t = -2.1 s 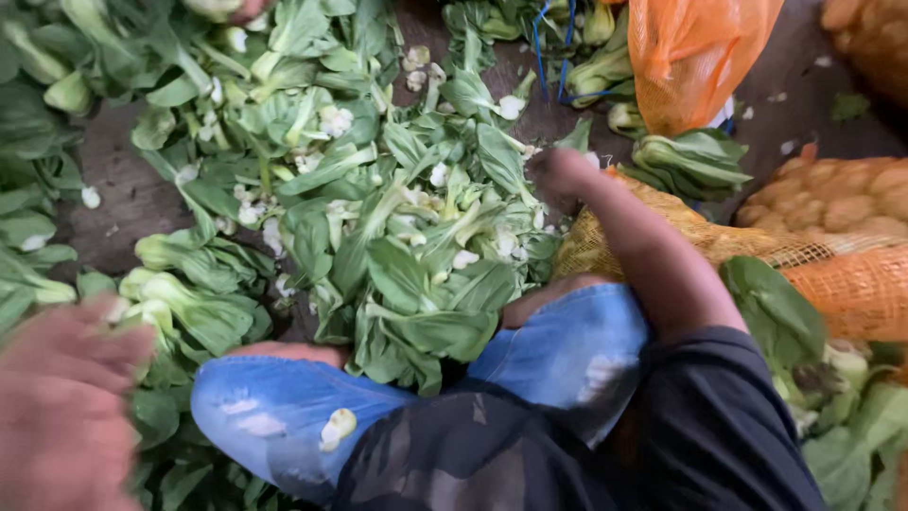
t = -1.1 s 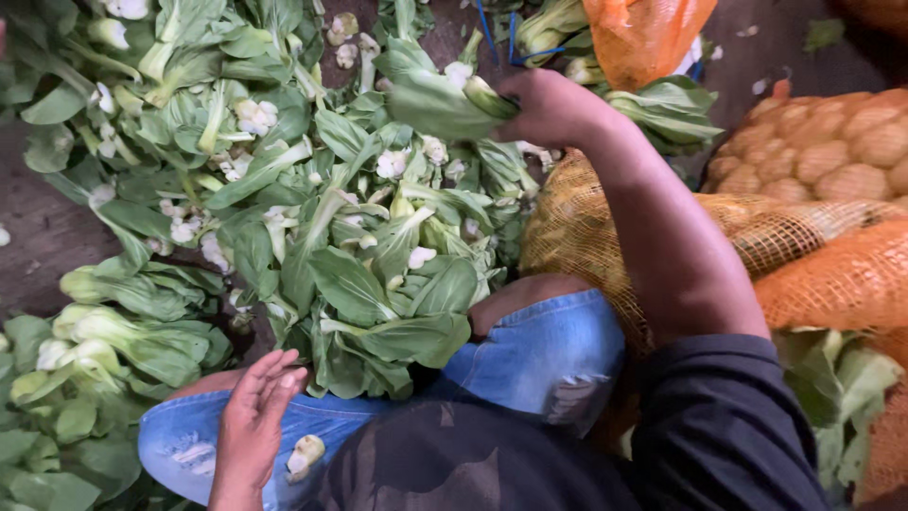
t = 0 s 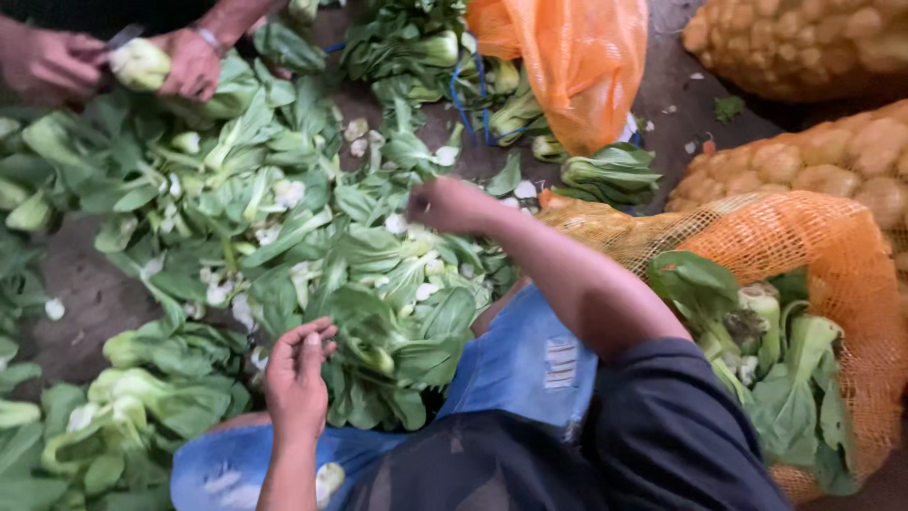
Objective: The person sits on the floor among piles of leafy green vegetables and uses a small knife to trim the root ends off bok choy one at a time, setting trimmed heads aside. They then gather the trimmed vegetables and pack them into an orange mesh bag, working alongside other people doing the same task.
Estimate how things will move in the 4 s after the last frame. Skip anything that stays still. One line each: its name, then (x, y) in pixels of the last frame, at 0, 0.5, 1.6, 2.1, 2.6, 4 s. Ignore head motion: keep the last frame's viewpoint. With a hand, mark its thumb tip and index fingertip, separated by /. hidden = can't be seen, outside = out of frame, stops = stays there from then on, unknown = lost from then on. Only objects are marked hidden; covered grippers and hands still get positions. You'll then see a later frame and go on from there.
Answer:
small knife: (507, 196) (547, 190) (557, 168) (507, 180) (399, 207) (399, 285)
large dark-leaved bok choy: (607, 175) (625, 184) (624, 183) (607, 194) (343, 276) (326, 409)
left hand: (318, 338)/(322, 325) (349, 411)/(331, 385) (300, 425)/(285, 407) (327, 388)/(312, 370) (382, 311)/(310, 257) (383, 381)/(323, 349)
right hand: (417, 222)/(419, 216) (560, 189)/(568, 178) (572, 179)/(573, 175) (556, 188)/(556, 179) (404, 272)/(359, 207) (411, 301)/(407, 285)

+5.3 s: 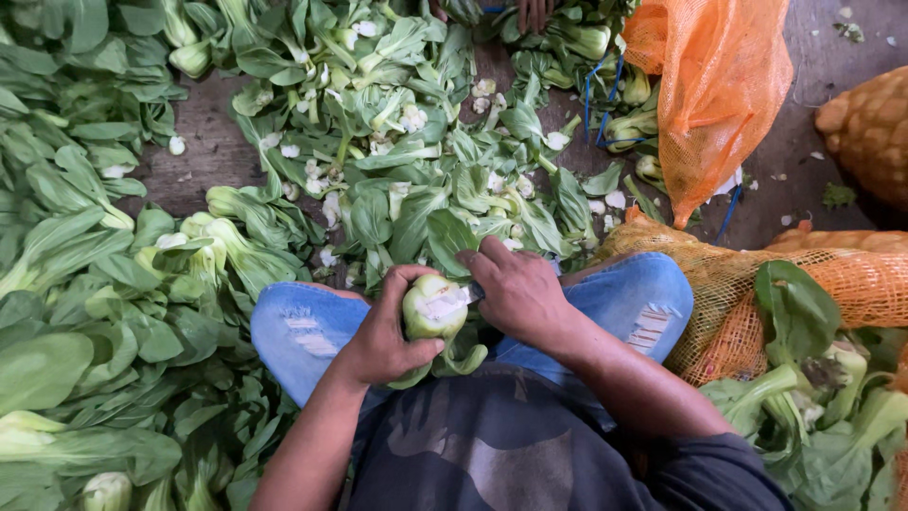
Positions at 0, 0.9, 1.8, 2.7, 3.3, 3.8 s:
small knife: (454, 299) hidden (456, 271) (474, 273) hidden hidden
large dark-leaved bok choy: (434, 309) (488, 267) (412, 262) (407, 260) (451, 235) (500, 231)
left hand: (439, 344)/(432, 277) (399, 169)/(403, 160) (439, 294)/(402, 229) (439, 283)/(409, 234) (441, 226)/(422, 190) (433, 190)/(399, 167)
right hand: (489, 285)/(468, 251) (502, 235)/(495, 206) (494, 271)/(460, 227) (458, 292)/(445, 231) (460, 262)/(477, 217) (494, 217)/(516, 220)

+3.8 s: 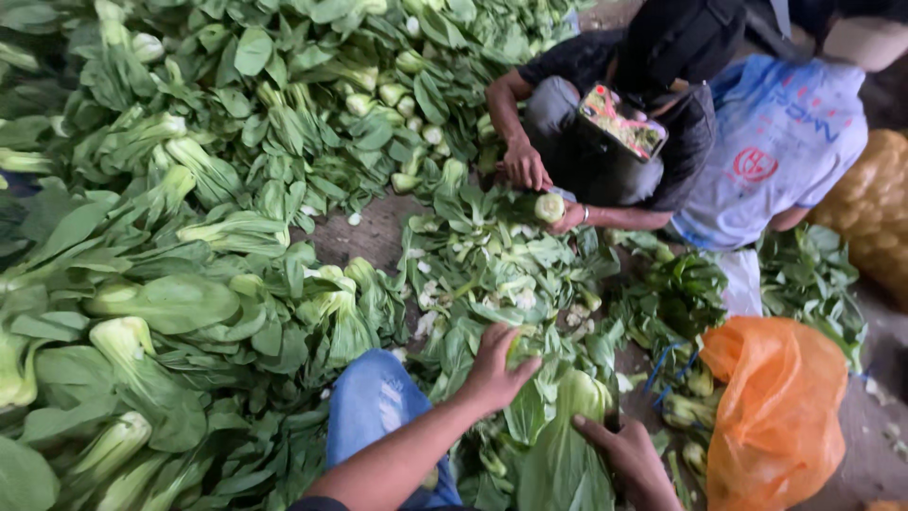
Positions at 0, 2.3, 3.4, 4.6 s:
small knife: hidden (650, 425) (583, 447) (575, 445)
plump pale bok choy: hidden (700, 444) (532, 384) (517, 403)
left hand: (539, 367)/(522, 336) (460, 362)/(456, 325) (545, 418)/(526, 346) (525, 436)/(510, 365)
right hand: (574, 418)/(586, 433) (661, 438)/(669, 415) (600, 463)/(595, 419) (568, 450)/(579, 416)

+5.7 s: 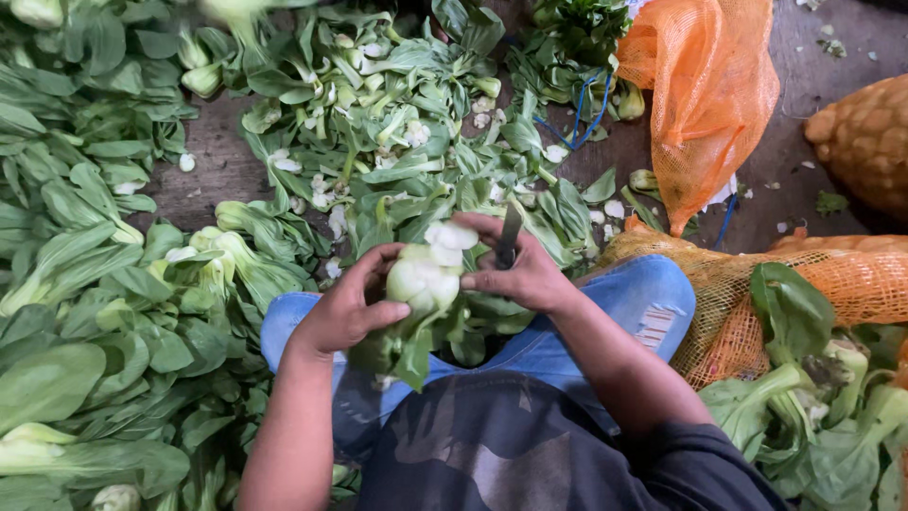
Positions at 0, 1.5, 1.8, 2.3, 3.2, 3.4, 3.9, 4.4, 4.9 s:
small knife: (508, 238) (491, 230) (506, 235) (535, 246) (463, 276) (464, 275) (478, 258) (510, 219) (477, 246)
plump pale bok choy: (424, 281) (429, 289) (445, 253) (494, 239) (444, 252) (449, 259) (448, 263) (451, 281) (457, 278)
left hand: (409, 312)/(409, 247) (433, 324)/(408, 257) (455, 291)/(418, 225) (464, 208)/(412, 136) (471, 284)/(424, 224) (472, 288)/(429, 229) (471, 292)/(428, 234) (471, 307)/(429, 246) (470, 306)/(424, 245)
right hand: (466, 292)/(456, 223) (512, 250)/(503, 237) (457, 297)/(459, 229) (493, 278)/(495, 228) (502, 276)/(476, 235) (504, 277)/(478, 235) (514, 264)/(497, 228) (538, 229)/(529, 211) (517, 248)/(507, 228)

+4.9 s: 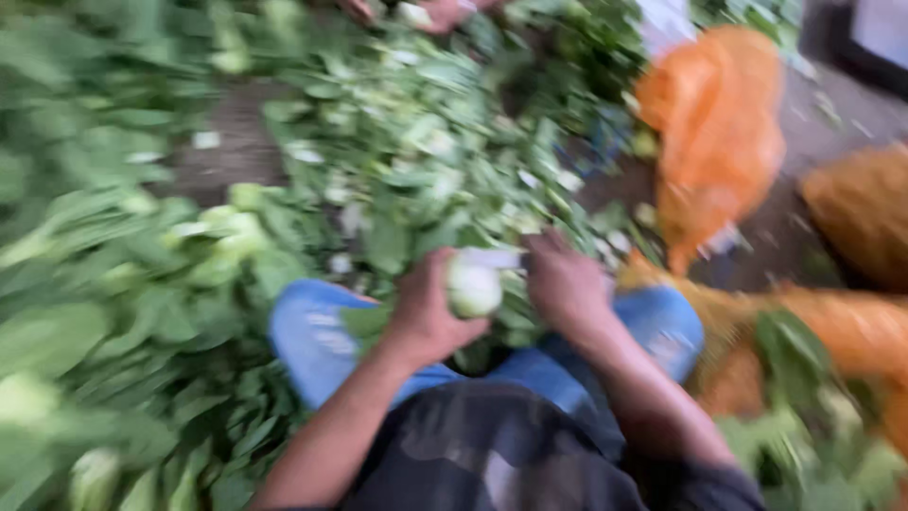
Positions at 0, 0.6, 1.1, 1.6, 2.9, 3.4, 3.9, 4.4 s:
small knife: (495, 258) hidden hidden (610, 228) (491, 273) (485, 281) (507, 267) (513, 258)
plump pale bok choy: (472, 287) (379, 267) hidden hidden hidden hidden hidden hidden
small bok choy head: (652, 218) (652, 218) (652, 218) hidden (444, 252) (453, 283) (431, 272) (454, 267)
nearly empty orange mesh bag: (717, 131) (717, 131) (755, 117) (706, 201) (732, 118) stops
left hand: (481, 316)/(444, 251) (323, 236)/(326, 225) (222, 203)/(203, 188) (243, 299)/(230, 289) (465, 275)/(449, 217) (481, 301)/(464, 245) (459, 295)/(450, 238) (465, 268)/(462, 234)
right hand: (534, 265)/(526, 245) (519, 252)/(524, 242) (706, 178)/(703, 184) (625, 237)/(625, 236) (514, 280)/(494, 243) (505, 297)/(490, 253) (514, 281)/(507, 259) (482, 284)/(469, 236)

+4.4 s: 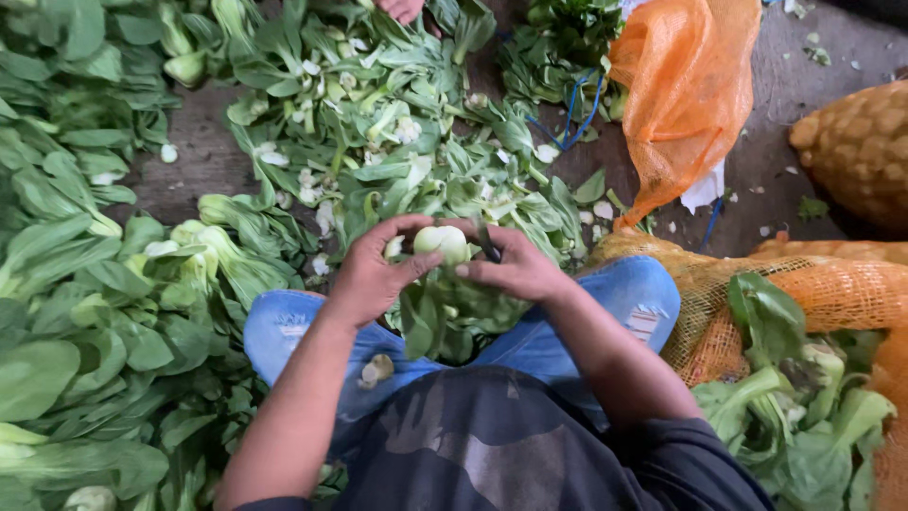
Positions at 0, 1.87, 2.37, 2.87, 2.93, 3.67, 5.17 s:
small knife: (487, 243) hidden (568, 37) (551, 134) (548, 147) (520, 304) (577, 139)
nearly empty orange mesh bag: (687, 88) (702, 69) (695, 117) stops
leafy bunch of bok choy: (570, 35) (570, 35) (570, 35) (563, 58) (566, 97) (435, 265) (430, 275)
left hand: (439, 258)/(433, 224) (244, 209)/(252, 196) unknown
right hand: (458, 273)/(441, 225) (633, 156)/(635, 161) (562, 73)/(598, 21) (585, 91)/(585, 78) (583, 99)/(584, 88) (487, 258)/(488, 243) (560, 158)/(559, 170)

